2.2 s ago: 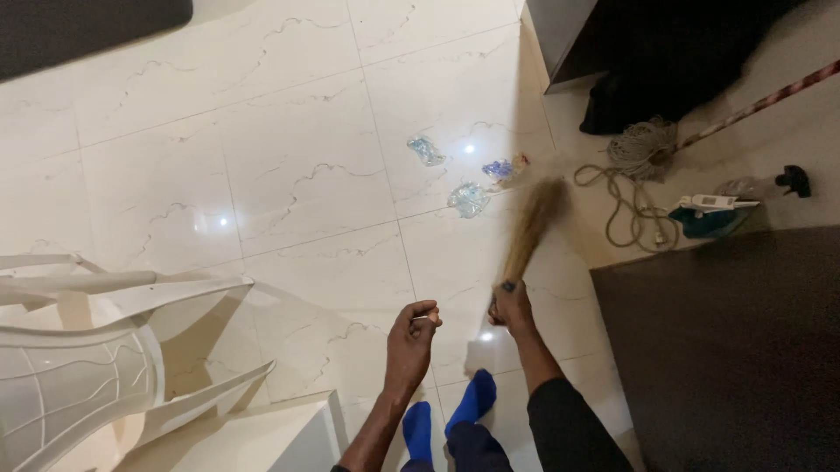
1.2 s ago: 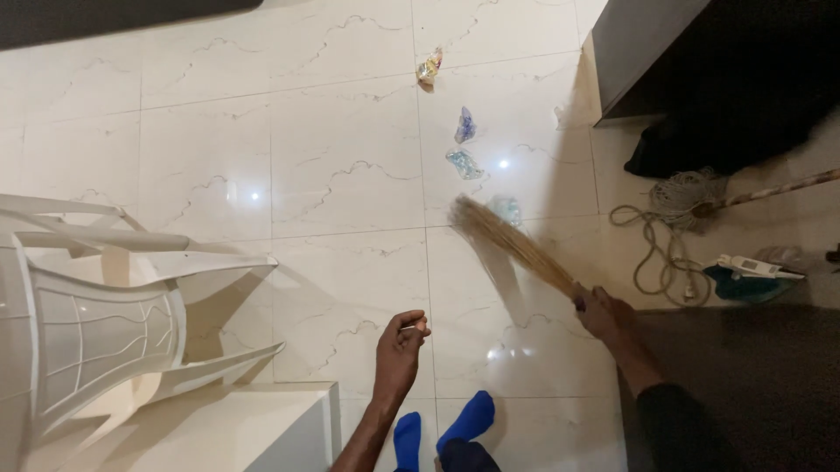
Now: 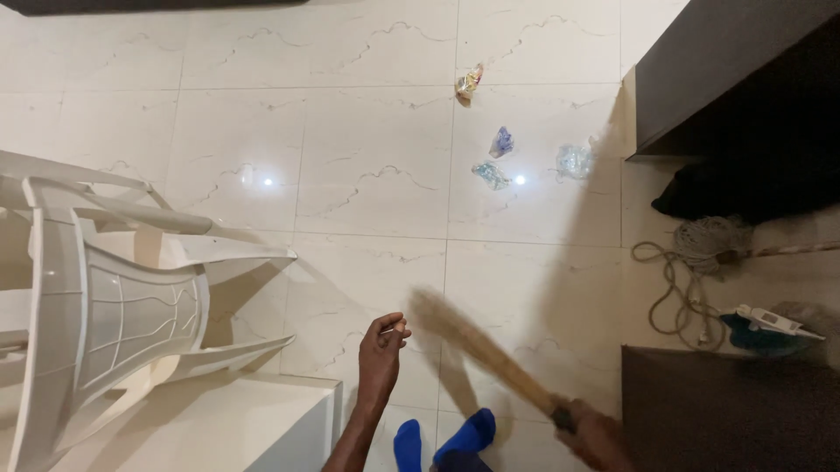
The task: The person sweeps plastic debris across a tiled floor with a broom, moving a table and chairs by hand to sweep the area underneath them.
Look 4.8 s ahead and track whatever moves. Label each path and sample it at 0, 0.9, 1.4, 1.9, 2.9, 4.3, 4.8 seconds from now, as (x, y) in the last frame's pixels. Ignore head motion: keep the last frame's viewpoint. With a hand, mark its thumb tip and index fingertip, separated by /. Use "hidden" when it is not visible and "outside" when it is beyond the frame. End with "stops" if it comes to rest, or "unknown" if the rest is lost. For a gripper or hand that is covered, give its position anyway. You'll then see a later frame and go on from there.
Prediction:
straw hand broom: (496, 358) (447, 314) (474, 190) (487, 190) (513, 192) (519, 130) (476, 263)
square clear bluish plastic sachet: (572, 161) (572, 161) (572, 161) (572, 161) (572, 161) (537, 56) (545, 73)
translucent whitish plastic scrap: (601, 142) (601, 142) (601, 142) (601, 142) (601, 142) (558, 44) (550, 2)
left hand: (401, 323)/(401, 315) (411, 278)/(412, 274) (391, 213)/(393, 213) (402, 190)/(404, 192) (416, 173)/(418, 176) (421, 160)/(422, 164) (424, 147)/(424, 150)
right hand: (562, 428)/(559, 392) (494, 360)/(499, 333) (488, 273)/(512, 252) unknown

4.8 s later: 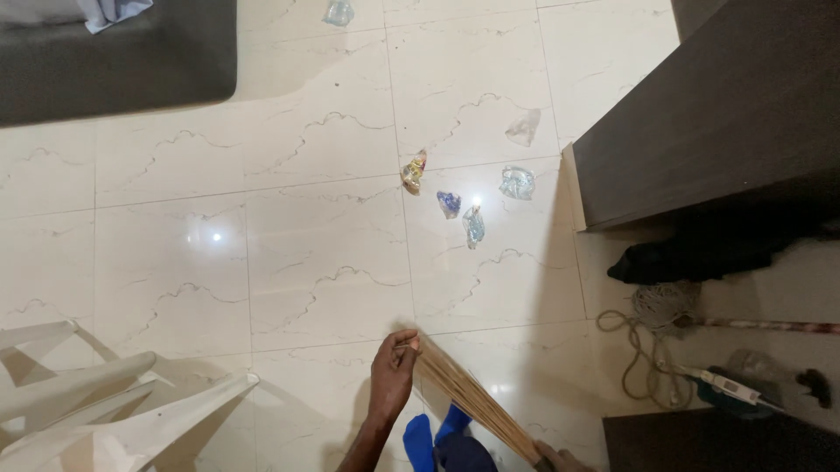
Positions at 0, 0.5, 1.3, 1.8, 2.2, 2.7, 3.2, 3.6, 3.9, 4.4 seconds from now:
straw hand broom: (475, 401) (547, 239) (580, 247) (447, 370) (487, 250) (375, 373) (388, 271) (387, 274) (366, 221) (233, 220)
gold snack wrapper: (413, 172) (413, 172) (413, 172) (413, 172) (413, 172) (413, 172) (416, 151) (424, 139) stops
blue-purple wrapper: (449, 203) (449, 203) (449, 203) (449, 203) (479, 174) (470, 164) stops
narrow clear bluish plastic sachet: (474, 226) (479, 163) (475, 147) stops
left hand: (417, 342)/(416, 334) (419, 339)/(417, 333) (420, 326)/(419, 320) (410, 317)/(409, 311) (378, 324)/(377, 317) (320, 295)/(312, 285) (269, 285)/(260, 277) (233, 272)/(225, 264) (192, 283)/(185, 276) (220, 241)/(217, 232)
right hand: (543, 455)/(544, 427) (593, 299)/(601, 272) (637, 295)/(651, 269) (500, 433)/(506, 408) (513, 319)/(527, 296) (426, 413)/(420, 380) (417, 354)/(431, 319) (431, 329)/(437, 306) (400, 293)/(412, 261) (317, 316)/(330, 263)

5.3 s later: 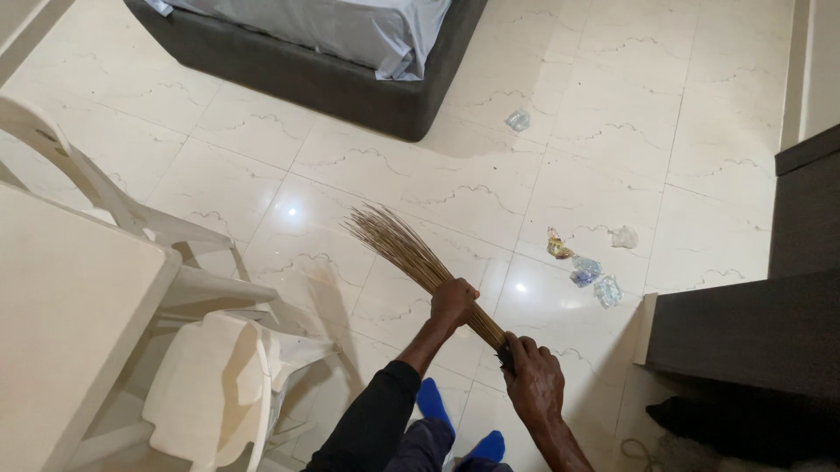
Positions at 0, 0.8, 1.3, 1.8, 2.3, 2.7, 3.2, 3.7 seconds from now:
straw hand broom: (433, 279) (458, 279) (454, 283) (522, 274) (566, 315) (567, 326) (528, 344) (387, 413)
left hand: (477, 292)/(472, 296) (487, 293)/(482, 294) (498, 304)/(482, 298) (546, 307)/(538, 307) (553, 288)/(555, 291) (620, 273)/(598, 253) (470, 283)/(459, 277) (351, 340)/(345, 336)
right hand: (505, 371)/(510, 332) (531, 370)/(535, 332) (535, 361)/(532, 329) (564, 365)/(579, 335) (595, 399)/(615, 374) (593, 412)/(613, 390) (558, 410)/(567, 409) (444, 446)/(441, 420)

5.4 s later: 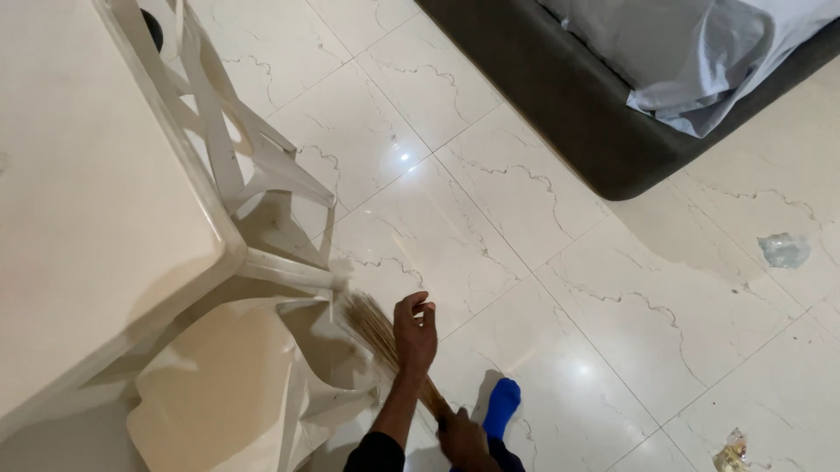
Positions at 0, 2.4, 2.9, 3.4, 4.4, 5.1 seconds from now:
straw hand broom: (391, 349) hidden (450, 169) (382, 143) (428, 163) (446, 148)
left hand: (429, 304)/(423, 294) (329, 73)/(310, 77) (315, 73)/(298, 76) (304, 72)/(288, 76) (288, 54)/(274, 63) (267, 48)/(251, 58)

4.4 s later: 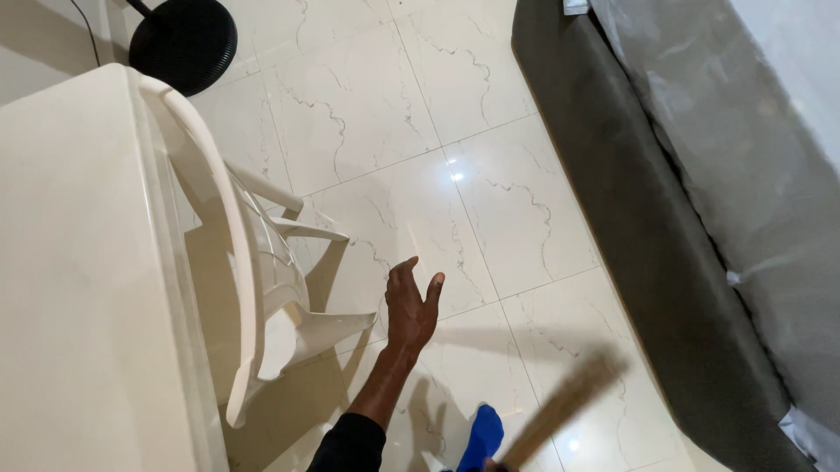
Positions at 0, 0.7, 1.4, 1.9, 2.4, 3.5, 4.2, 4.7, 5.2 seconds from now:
straw hand broom: (554, 412) (562, 336) (378, 219) (522, 273) (490, 261) (456, 237) (429, 172) (356, 169) (242, 163)
left hand: (442, 275)/(414, 258) (415, 251)/(387, 238) (429, 172)/(401, 166) (418, 147)/(392, 147) (423, 116)/(401, 119) (366, 81)/(348, 89) (272, 117)/(255, 129) (223, 164)/(208, 177) (129, 235)/(114, 242)
right hand: (440, 440)/(469, 419) (502, 385)/(524, 376) (406, 295)/(423, 283) (481, 326)/(494, 324) (417, 304)/(437, 290) (419, 314)/(434, 308) (441, 233)/(459, 216) unknown

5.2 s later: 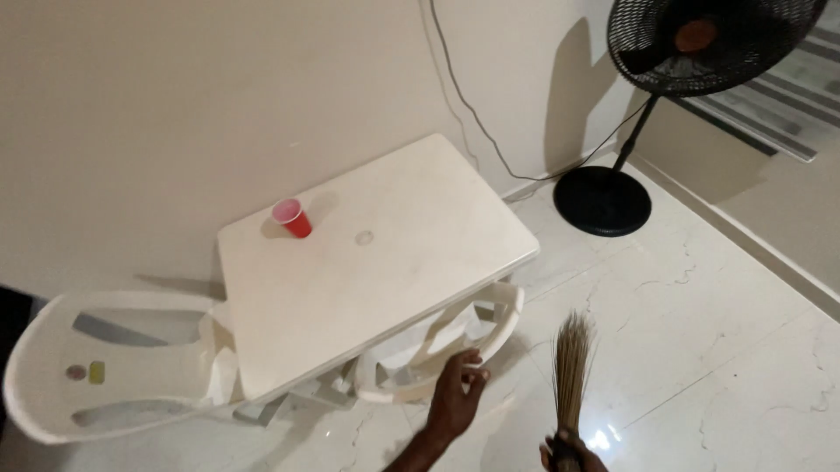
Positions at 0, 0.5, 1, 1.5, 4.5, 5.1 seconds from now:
straw hand broom: (554, 377) (512, 278) (553, 254) (539, 197) (508, 287) (466, 350)
white plastic chair: (440, 351) (421, 316) (442, 316) (459, 315) (417, 354) (417, 354)
left hand: (484, 373)/(474, 353) (421, 340)/(405, 332) (432, 349)/(444, 333) (451, 345)/(432, 343) (441, 221)/(419, 211) (396, 231)/(375, 226)

